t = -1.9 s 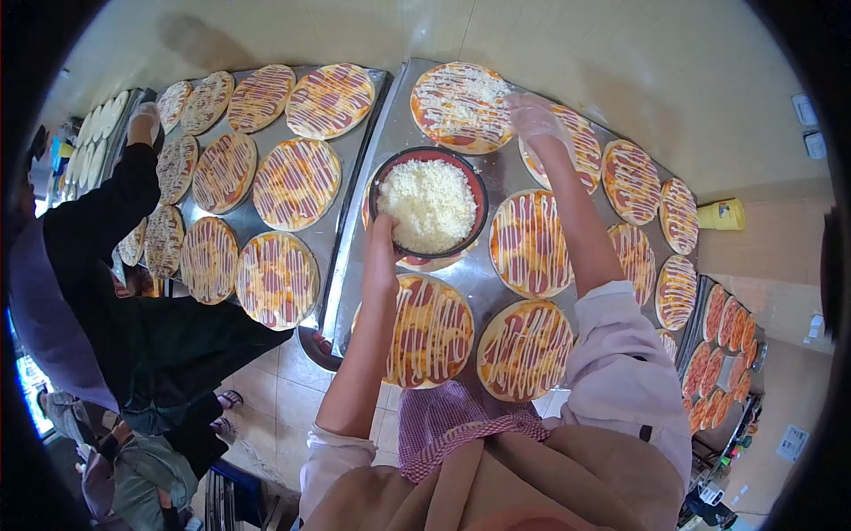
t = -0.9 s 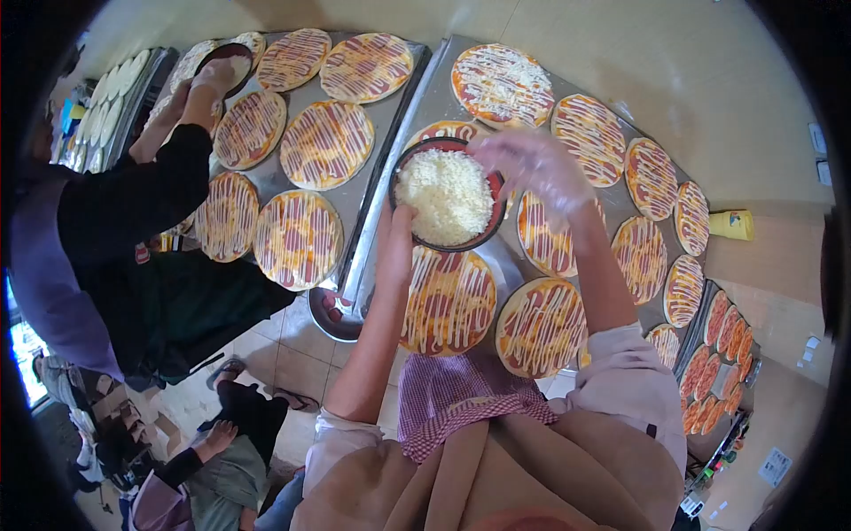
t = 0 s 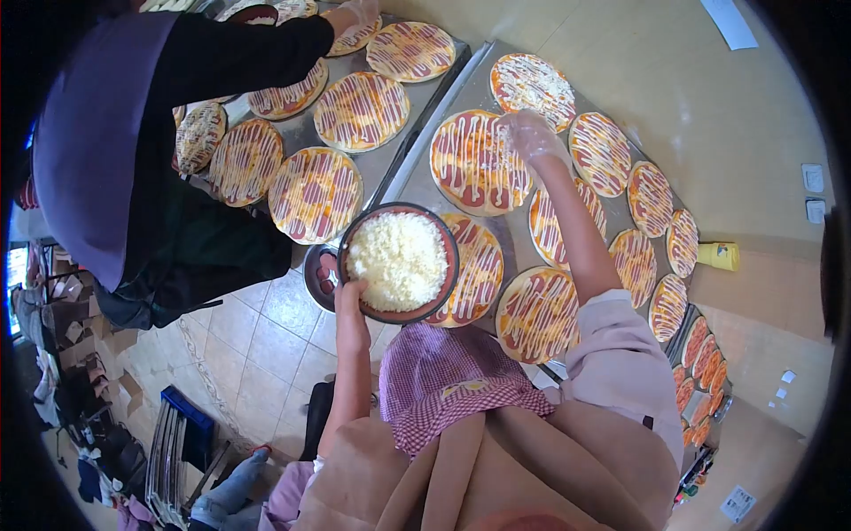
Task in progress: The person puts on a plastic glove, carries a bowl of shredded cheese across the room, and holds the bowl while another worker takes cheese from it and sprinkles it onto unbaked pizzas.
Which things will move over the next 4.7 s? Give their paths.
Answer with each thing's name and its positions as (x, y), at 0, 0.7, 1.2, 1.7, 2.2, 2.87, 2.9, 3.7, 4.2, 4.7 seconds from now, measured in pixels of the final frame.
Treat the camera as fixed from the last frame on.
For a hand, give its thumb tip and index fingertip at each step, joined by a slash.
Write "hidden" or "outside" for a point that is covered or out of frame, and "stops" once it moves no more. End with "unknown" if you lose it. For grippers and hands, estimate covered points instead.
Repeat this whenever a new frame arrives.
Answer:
black and red bowl of shredded cheese: (399, 263) (380, 306) (405, 269) (437, 223) (378, 255) (387, 265) (387, 265) (445, 214) (402, 226) (402, 239)
left hand: (357, 280)/(359, 260) (344, 331)/(346, 307) (369, 287)/(371, 272) (401, 238)/(403, 222) (342, 279)/(343, 264) (354, 290)/(349, 272) (354, 290)/(349, 272) (408, 224)/(413, 213) (365, 245)/(370, 237) (364, 259)/(365, 247)
right hand: (511, 128)/(506, 125) (452, 140)/(448, 137) (475, 167)/(466, 156) (472, 198)/(464, 185) (463, 141)/(457, 141) (451, 198)/(443, 194) (445, 201)/(440, 199) (442, 243)/(442, 221) (491, 136)/(483, 126) (502, 181)/(486, 175)

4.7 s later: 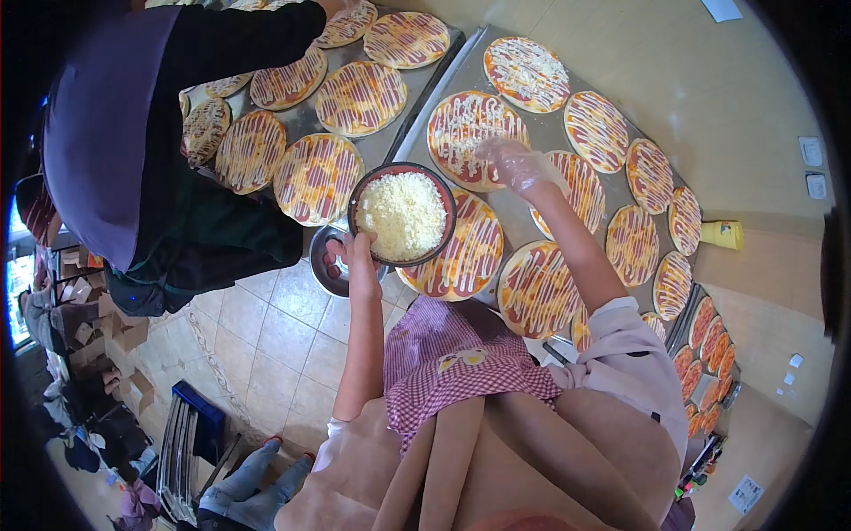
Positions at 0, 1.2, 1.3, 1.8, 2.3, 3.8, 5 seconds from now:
black and red bowl of shredded cheese: (402, 214) (460, 187) (454, 186) (419, 206) (448, 204) (427, 324) (427, 337)
left hand: (365, 233)/(367, 223) (424, 199)/(423, 187) (419, 198)/(414, 183) (383, 222)/(383, 205) (413, 219)/(408, 203) (392, 345)/(398, 329) (401, 357)/(397, 337)
right hand: (497, 156)/(482, 151) (484, 181)/(480, 170) (504, 144)/(499, 138) (524, 149)/(515, 141) (470, 216)/(466, 208) (475, 226)/(470, 216) (420, 356)/(405, 336)

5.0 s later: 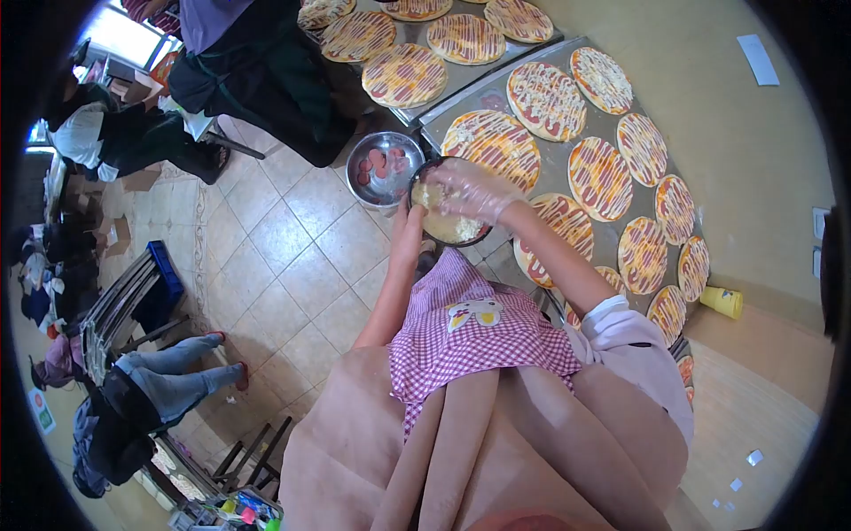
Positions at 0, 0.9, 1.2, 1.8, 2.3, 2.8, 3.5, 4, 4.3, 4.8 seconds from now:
black and red bowl of shredded cheese: (451, 203) (411, 222) (407, 226) (424, 223) (445, 214) (426, 215) (450, 207) (445, 196) (432, 191) (461, 169)
left hand: (420, 206)/(420, 197) (381, 234)/(388, 231) (377, 238)/(384, 233) (393, 233)/(396, 221) (411, 220)/(412, 211) (395, 224)/(400, 219) (417, 211)/(421, 204) (412, 198)/(419, 196) (398, 199)/(405, 196) (426, 166)/(430, 163)
right hand: (442, 204)/(435, 184) (489, 123)/(484, 123) (465, 138)/(462, 136) (481, 176)/(472, 168) (458, 214)/(457, 205) (483, 144)/(480, 141) (511, 174)/(502, 159) (499, 148)/(494, 143) (526, 132)/(518, 126) (529, 129)/(525, 123)

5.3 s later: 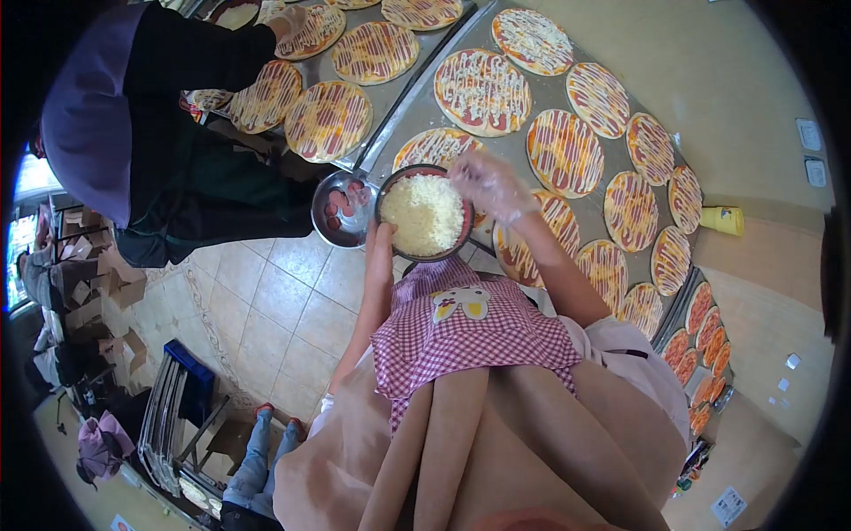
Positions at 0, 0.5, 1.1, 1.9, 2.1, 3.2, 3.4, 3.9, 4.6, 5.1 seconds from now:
black and red bowl of shredded cheese: (424, 212) (392, 214) (433, 218) (376, 207) (387, 208) (474, 252) (462, 269) (443, 308) (470, 310) (448, 285)
left hand: (386, 224)/(389, 216) (357, 230)/(360, 221) (396, 225)/(398, 213) (341, 224)/(346, 214) (351, 222)/(353, 210) (440, 259)/(441, 243) (428, 279)/(430, 268) (411, 326)/(415, 314) (439, 327)/(435, 304) (417, 303)/(410, 280)
right hand: (455, 185)/(451, 172) (484, 179)/(479, 173) (435, 234)/(436, 222) (469, 208)/(461, 197) (460, 208)/(452, 194) (576, 232)/(573, 221) (566, 212)/(561, 206) (525, 220)/(519, 219) (557, 249)/(551, 239) (506, 154)/(495, 145)

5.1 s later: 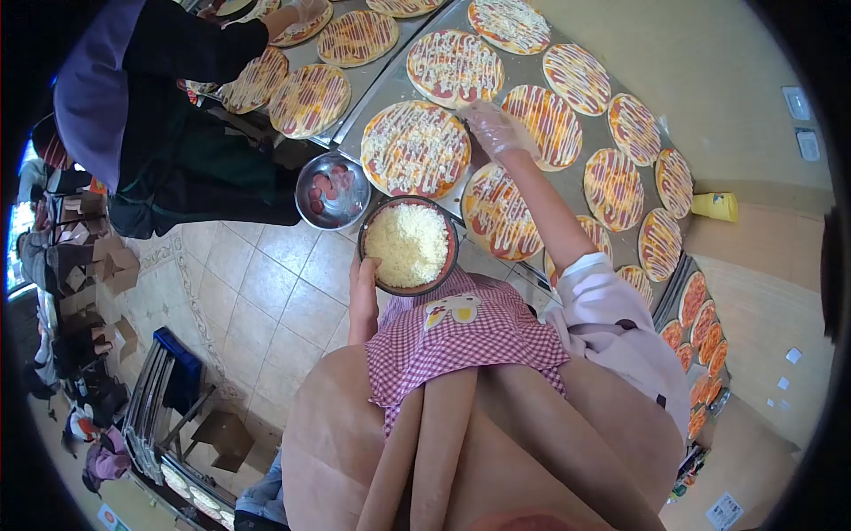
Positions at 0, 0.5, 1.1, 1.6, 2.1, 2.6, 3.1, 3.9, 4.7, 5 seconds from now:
black and red bowl of shredded cheese: (408, 246) (381, 209) (391, 214) (457, 228) (453, 266) (423, 283) (456, 278) (458, 259) (443, 268) (455, 273)
left hand: (374, 260)/(372, 242) (345, 222)/(348, 207) (353, 226)/(358, 212) (424, 232)/(422, 210) (420, 269)/(429, 262) (390, 296)/(396, 286) (423, 284)/(430, 273) (424, 263)/(431, 258) (408, 273)/(414, 264) (422, 278)/(427, 267)
right hand: (474, 122)/(463, 114) (487, 133)/(471, 119) (488, 134)/(486, 128) (486, 222)/(480, 211) (506, 196)/(507, 191) (497, 228)/(493, 227) (514, 254)/(507, 237) (547, 195)/(542, 191) (531, 251)/(523, 239) (530, 248)/(527, 231)

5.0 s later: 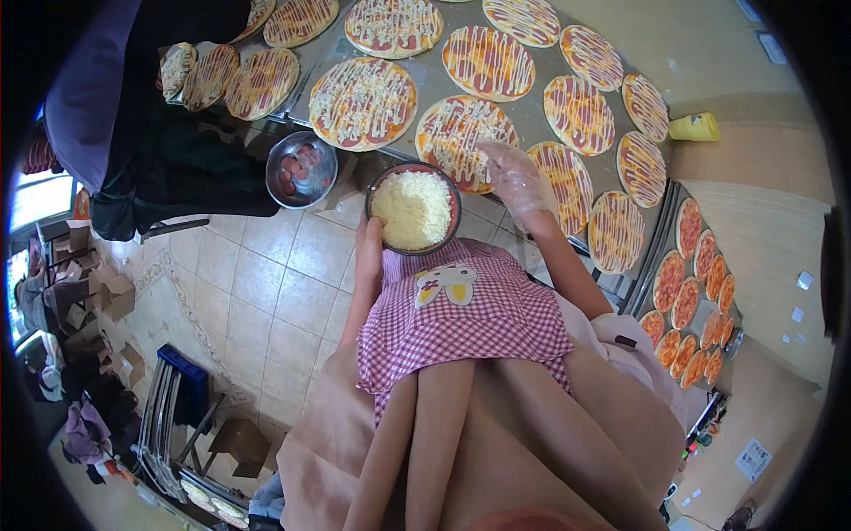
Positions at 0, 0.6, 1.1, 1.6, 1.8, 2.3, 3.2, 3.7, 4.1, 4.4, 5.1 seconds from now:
black and red bowl of shredded cheese: (414, 208) (406, 182) (426, 142) (493, 165) (491, 187) (462, 220) (509, 184) (504, 179) (474, 181) (480, 190) (516, 191)
left hand: (379, 216)/(385, 209) (371, 188)/(379, 183) (389, 131)/(402, 139) (462, 148)/(463, 151) (462, 172)/(463, 173) (426, 219)/(431, 215) (485, 171)/(485, 171) (480, 163)/(479, 164) (445, 172)/(446, 171) (449, 182)/(450, 183) (490, 178)/(489, 179)
right hand: (485, 165)/(480, 148) (464, 123)/(457, 118) (401, 165)/(403, 139) (574, 181)/(573, 179) (595, 178)/(593, 178) (569, 152)/(566, 149) (563, 186)/(559, 176) (571, 177)/(565, 172) (561, 163)/(559, 157) (555, 165)/(552, 160) (542, 204)/(543, 195)

